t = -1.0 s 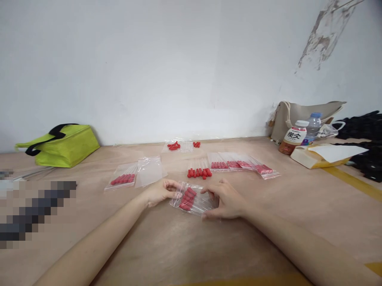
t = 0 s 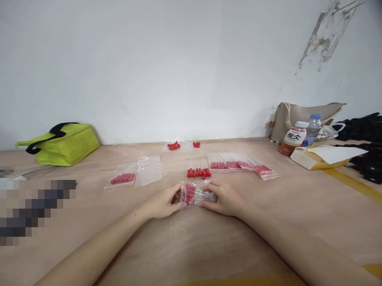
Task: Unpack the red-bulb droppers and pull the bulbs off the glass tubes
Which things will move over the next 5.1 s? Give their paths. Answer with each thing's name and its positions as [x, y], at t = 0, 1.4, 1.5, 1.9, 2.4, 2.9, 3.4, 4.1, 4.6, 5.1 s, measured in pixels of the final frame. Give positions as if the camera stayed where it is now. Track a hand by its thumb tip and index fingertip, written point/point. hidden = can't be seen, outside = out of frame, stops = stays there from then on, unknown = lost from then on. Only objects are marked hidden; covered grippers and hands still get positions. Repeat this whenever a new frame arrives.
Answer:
bunch of red-bulb droppers: hidden [183, 200] [184, 200] [179, 197] [162, 204] [156, 172] [184, 169] stops
left hand: [187, 203]/[187, 200] [185, 207]/[188, 201] [182, 204]/[186, 201] [177, 202]/[181, 201] [161, 213]/[161, 205] [163, 174]/[157, 175] [186, 166]/[181, 166] [187, 161]/[185, 160] [172, 193]/[173, 195] [185, 201]/[186, 199]
right hand: [203, 204]/[203, 193] [206, 203]/[208, 196] [206, 203]/[209, 197] [206, 201]/[210, 198] [206, 201]/[209, 198] [206, 206]/[201, 197] stops

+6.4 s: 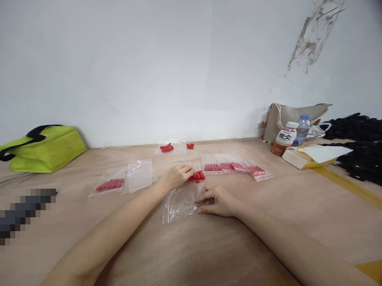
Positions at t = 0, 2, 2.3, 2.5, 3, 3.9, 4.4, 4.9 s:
clear zip bag: [181, 203] [137, 175] stops
clear zip bag: [110, 183] [87, 166] [124, 189] [169, 218] [172, 230] [171, 230] [168, 228] [166, 233]
left hand: [191, 174]/[193, 176] [104, 169]/[92, 178] unknown
right hand: [199, 213]/[194, 203] [200, 217]/[194, 202] [190, 204]/[193, 206] [186, 201]/[191, 211] [187, 202]/[193, 210] [192, 203]/[195, 210] [194, 211]/[192, 216] [194, 212]/[196, 217]

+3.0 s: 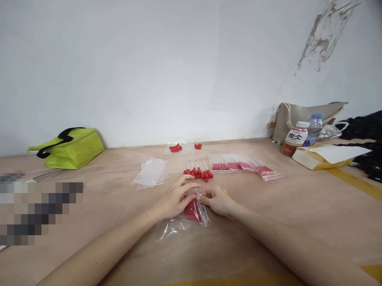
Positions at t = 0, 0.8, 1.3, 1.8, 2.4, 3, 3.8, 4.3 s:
clear zip bag: [185, 216] [184, 218] [181, 216] [181, 220] [186, 210] stops
bunch of red-bulb droppers: hidden hidden hidden hidden hidden [187, 207] [193, 203] [199, 198]
left hand: [194, 195]/[202, 191] [193, 194]/[196, 200] [191, 191]/[192, 197] [196, 201]/[192, 206] [183, 219]/[189, 195] [182, 213]/[186, 197] [181, 210]/[187, 199] [181, 213]/[188, 200]
right hand: [196, 197]/[201, 205] [201, 198]/[203, 205] [203, 205]/[201, 209] [203, 205]/[205, 211] [203, 204]/[197, 203] [194, 222]/[193, 204] [200, 210]/[195, 206] [207, 200]/[205, 191]

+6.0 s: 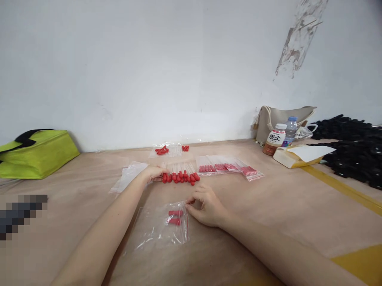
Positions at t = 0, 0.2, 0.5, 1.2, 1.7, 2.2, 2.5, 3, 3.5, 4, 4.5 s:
clear zip bag: [163, 226] [163, 225] [163, 224] [162, 224] [165, 222] [168, 221] [169, 221] [167, 221] [163, 225] stops
bunch of red-bulb droppers: [171, 218] [171, 218] [171, 218] [171, 218] [171, 218] [180, 214] [182, 214] [204, 192] [180, 189] [167, 168] [169, 173]
left hand: [175, 173]/[167, 174] [176, 172]/[166, 173] [175, 169]/[166, 172] [170, 172]/[164, 173] [163, 238]/[173, 209] [167, 237]/[176, 206] [169, 239]/[179, 210] [168, 238]/[178, 211] [180, 183]/[184, 191] [175, 165]/[168, 164] [175, 163]/[173, 164]
right hand: [189, 206]/[189, 207] [189, 207]/[188, 208] [189, 210]/[189, 211] [184, 222]/[183, 213] [181, 228]/[180, 212] [183, 220]/[185, 214] [186, 222]/[190, 212] [211, 193]/[208, 188] [188, 203]/[180, 203] [194, 199]/[187, 192] [192, 202]/[186, 198]

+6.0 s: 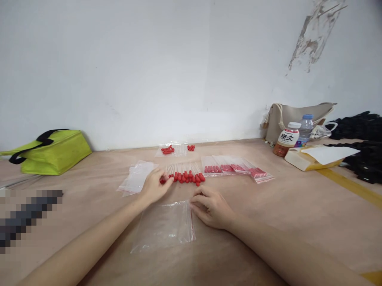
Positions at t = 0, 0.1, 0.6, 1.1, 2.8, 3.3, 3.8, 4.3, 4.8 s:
clear zip bag: [165, 226] [165, 226] [161, 231] [113, 189] stops
clear zip bag: [238, 167] [238, 167] [238, 167] [238, 167] hidden [189, 217] [189, 222] [188, 217] [188, 225]
left hand: [172, 181]/[169, 184] [172, 200]/[176, 194] [166, 208]/[162, 208] [126, 179]/[122, 176] [172, 184]/[179, 178] [189, 215]/[197, 200] [196, 209]/[203, 207] [191, 205]/[197, 209] [191, 210]/[191, 217]
right hand: [193, 207]/[189, 204] [190, 219]/[184, 207] [190, 237]/[181, 222] [190, 223]/[185, 216] unknown

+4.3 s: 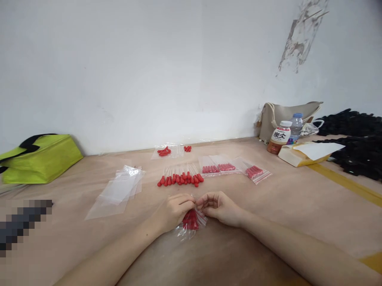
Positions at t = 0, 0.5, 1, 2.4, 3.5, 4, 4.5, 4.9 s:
clear zip bag: [189, 219] [189, 227] [177, 227] [182, 219] stops
bunch of red-bulb droppers: hidden hidden hidden [184, 216] [210, 192] [212, 154] [196, 176] [197, 177]
left hand: [192, 206]/[197, 210] [192, 212]/[192, 219] [185, 208]/[192, 207] [182, 225]/[183, 203] [179, 225]/[182, 205] [181, 229]/[187, 208] [182, 229]/[187, 209] [178, 220]/[185, 208]
right hand: [199, 212]/[198, 208] [202, 218]/[204, 221] [207, 217]/[202, 219] [192, 223]/[189, 217] [217, 190]/[214, 186] [218, 159]/[215, 154] [200, 178]/[193, 176] [202, 210]/[201, 212]

